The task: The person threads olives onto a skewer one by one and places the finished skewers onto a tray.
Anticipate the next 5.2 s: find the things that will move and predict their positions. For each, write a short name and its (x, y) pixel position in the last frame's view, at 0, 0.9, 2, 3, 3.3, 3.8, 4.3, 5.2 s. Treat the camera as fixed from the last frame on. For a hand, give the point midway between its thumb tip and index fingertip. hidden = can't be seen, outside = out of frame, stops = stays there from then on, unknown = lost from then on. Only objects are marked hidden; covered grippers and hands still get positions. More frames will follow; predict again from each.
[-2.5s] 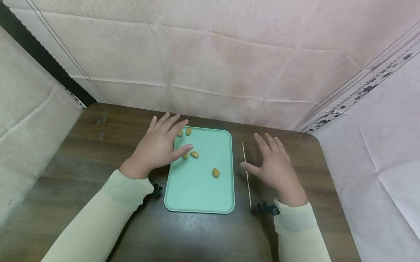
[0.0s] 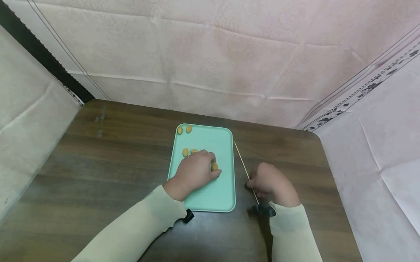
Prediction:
thin wooden skewer: (247, 173) (230, 147) (218, 146) (219, 148) stops
yellow-green olive: (215, 167) (198, 134) (187, 124) (188, 125) (189, 125) (190, 128) (190, 129) (192, 131)
left hand: (215, 169) (198, 132) (187, 124) (186, 124) (187, 125) (189, 128) (189, 131) (190, 133)
right hand: (250, 186) (243, 160) (234, 160) (236, 162) stops

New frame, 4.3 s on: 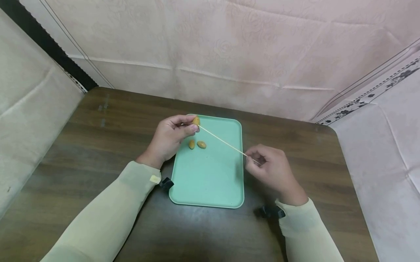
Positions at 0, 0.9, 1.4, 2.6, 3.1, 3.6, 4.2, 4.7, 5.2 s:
yellow-green olive: (196, 121) (198, 123) (201, 125) (204, 123) (202, 124) (207, 128) (217, 137) (222, 143) (225, 138)
left hand: (195, 122) (196, 125) (200, 129) (203, 125) (201, 125) (206, 130) (216, 140) (222, 146) (213, 141)
right hand: (247, 158) (246, 159) (243, 158) (240, 155) (239, 155) (238, 155) (236, 156) (235, 157) (237, 149)

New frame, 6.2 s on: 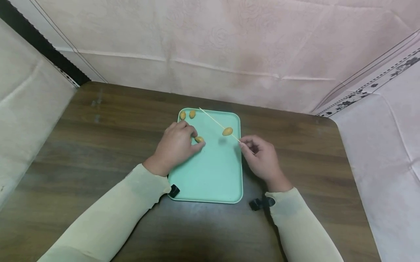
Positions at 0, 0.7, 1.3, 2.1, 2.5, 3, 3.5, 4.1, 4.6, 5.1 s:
thin wooden skewer: (228, 132) (226, 132) (225, 131) (221, 131) (221, 131) (219, 131) (219, 131) (218, 131) (219, 130) (222, 128)
yellow-green olive: (228, 132) (226, 131) (225, 131) (220, 130) (220, 131) (218, 131) (218, 131) (217, 132) (218, 131) (221, 128)
yellow-green olive: (199, 139) (197, 119) (187, 107) (187, 109) (189, 111) (198, 117) (205, 122) (208, 127) (210, 125) (213, 123)
left hand: (197, 141) (196, 119) (187, 107) (189, 109) (191, 112) (199, 118) (206, 123) (209, 127) (209, 128) (199, 123)

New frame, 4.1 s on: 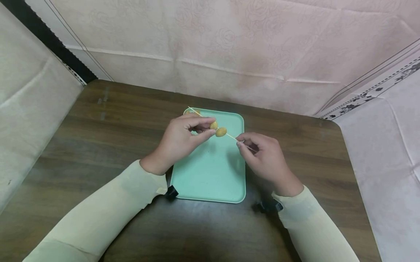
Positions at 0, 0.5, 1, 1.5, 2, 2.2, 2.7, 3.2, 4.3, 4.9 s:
yellow-green olive: (221, 132) (223, 131) (226, 128) (227, 130) (228, 130) (229, 130) (230, 130) (229, 133) stops
yellow-green olive: (214, 126) (215, 125) (218, 123) (219, 126) (221, 126) (222, 126) (223, 126) (222, 129) stops
yellow-green olive: (193, 139) (193, 139) (193, 139) (193, 139) (196, 135) (200, 128) (198, 118) (193, 114) stops
left hand: (214, 127) (214, 128) (204, 123) (193, 138) (197, 136) (200, 130) (196, 119) (191, 115) stops

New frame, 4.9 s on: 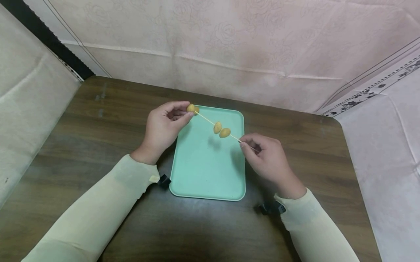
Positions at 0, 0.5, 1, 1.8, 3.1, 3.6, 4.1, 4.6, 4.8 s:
thin wooden skewer: (226, 132) (224, 134) (224, 134) (222, 133) (221, 132) (222, 130) (231, 124) stops
yellow-green olive: (225, 132) (223, 134) (222, 134) (220, 133) (219, 132) (221, 130) (230, 124) stops
yellow-green olive: (217, 127) (216, 129) (215, 129) (213, 128) (212, 126) (214, 125) (223, 120) stops
yellow-green olive: (191, 108) (192, 112) (192, 111) (191, 111) (205, 121) (206, 120) (216, 115) stops
left hand: (190, 109) (190, 112) (190, 112) (190, 112) (204, 123) (206, 122) (197, 116) (196, 107) (196, 108)
right hand: (239, 144) (237, 145) (237, 145) (235, 143) (233, 142) (235, 140) (242, 134) stops

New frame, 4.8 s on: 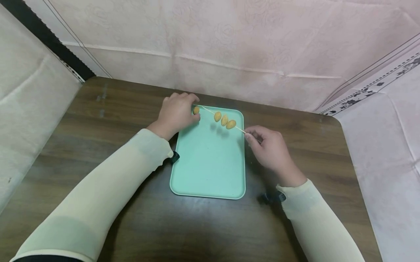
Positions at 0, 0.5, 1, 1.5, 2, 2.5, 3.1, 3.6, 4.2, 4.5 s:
yellow-green olive: (196, 110) (197, 109) (199, 107) (200, 101) (197, 102) stops

